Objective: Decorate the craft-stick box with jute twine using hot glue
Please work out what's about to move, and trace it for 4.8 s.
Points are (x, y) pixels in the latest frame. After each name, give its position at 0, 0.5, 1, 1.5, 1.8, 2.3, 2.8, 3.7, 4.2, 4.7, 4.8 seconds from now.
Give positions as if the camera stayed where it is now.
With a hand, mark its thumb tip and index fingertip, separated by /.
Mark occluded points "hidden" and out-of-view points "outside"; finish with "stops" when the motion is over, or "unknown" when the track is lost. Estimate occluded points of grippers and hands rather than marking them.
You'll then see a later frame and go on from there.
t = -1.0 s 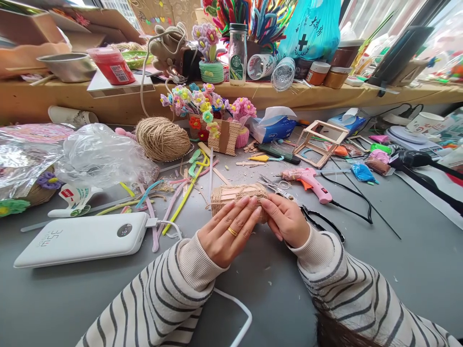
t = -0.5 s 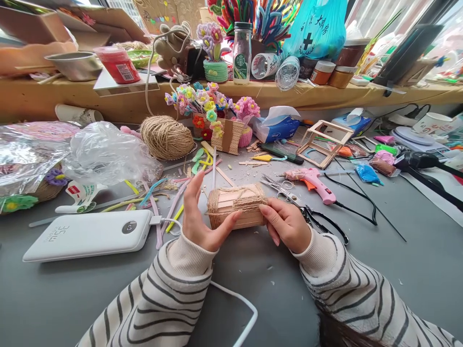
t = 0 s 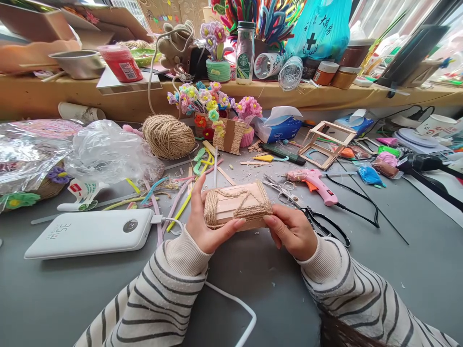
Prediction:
pink hot glue gun: (313, 180) (313, 180) (313, 180) (313, 180) (313, 180) (313, 180) (313, 180) (320, 168) (317, 173) (299, 184) (298, 184)
left hand: (241, 219)/(203, 175) (237, 226)/(200, 173) (240, 220)/(203, 175) (236, 207)/(210, 175) (235, 206)/(210, 176) (236, 203)/(208, 177) (236, 199)/(205, 176) (236, 199)/(205, 175) (234, 191)/(202, 174) stops
right hand: (264, 218)/(256, 226) (266, 218)/(255, 224) (260, 212)/(256, 218) (260, 208)/(254, 203) (260, 209)/(267, 191) (264, 205)/(265, 205) (270, 208)/(272, 209) (312, 177)/(324, 174) (305, 185)/(323, 190) (288, 193)/(304, 191) (288, 192)/(303, 190)

